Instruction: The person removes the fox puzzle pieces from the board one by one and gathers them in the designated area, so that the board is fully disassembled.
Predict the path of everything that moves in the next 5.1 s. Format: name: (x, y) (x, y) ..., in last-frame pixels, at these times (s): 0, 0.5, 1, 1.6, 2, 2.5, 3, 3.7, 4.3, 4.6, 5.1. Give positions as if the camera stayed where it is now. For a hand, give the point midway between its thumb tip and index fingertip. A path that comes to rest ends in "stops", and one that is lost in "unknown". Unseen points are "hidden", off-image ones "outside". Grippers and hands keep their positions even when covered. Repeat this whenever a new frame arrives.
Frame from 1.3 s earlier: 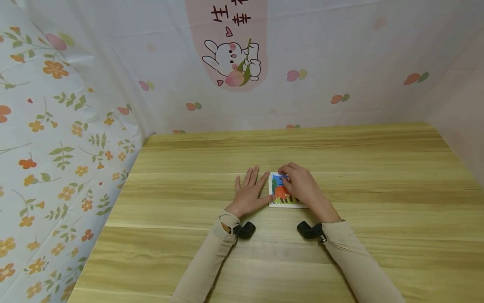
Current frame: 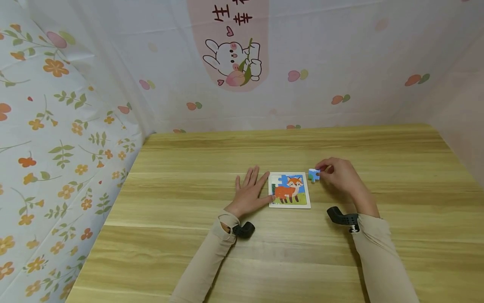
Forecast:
right hand: (322, 172) (319, 175) (318, 175) (321, 172) (323, 170) (315, 169) (297, 180) stops

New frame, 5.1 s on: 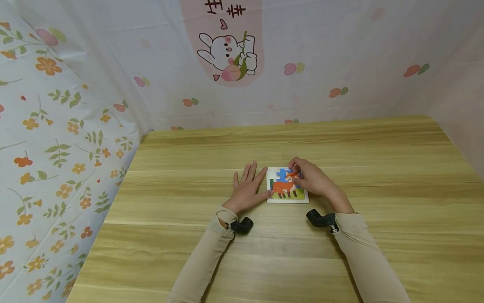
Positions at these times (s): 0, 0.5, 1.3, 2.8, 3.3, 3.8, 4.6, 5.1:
blue sky and fox ear puzzle piece: (285, 173) (285, 173) (285, 173) (284, 173) (288, 171) (299, 167) (321, 167) (326, 168)
right hand: (295, 175) (294, 175) (295, 175) (293, 174) (297, 171) (310, 166) (331, 165) (335, 167)

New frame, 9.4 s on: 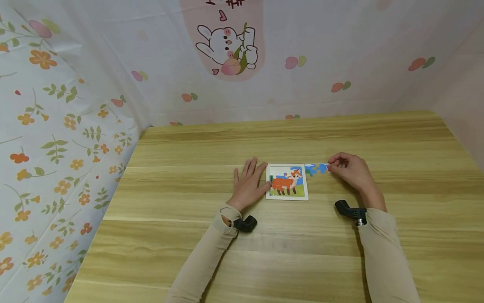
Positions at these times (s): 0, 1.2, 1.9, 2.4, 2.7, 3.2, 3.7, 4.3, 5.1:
right hand: (333, 165) (308, 172) (301, 174) (301, 174) (301, 174) (301, 173) (301, 173) (301, 172) (306, 170)

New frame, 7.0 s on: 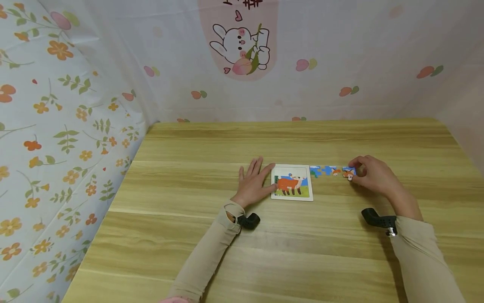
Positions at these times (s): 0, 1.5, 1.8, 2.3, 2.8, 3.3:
right hand: (354, 174) (352, 172) (352, 172) (354, 166) (323, 165) (293, 182)

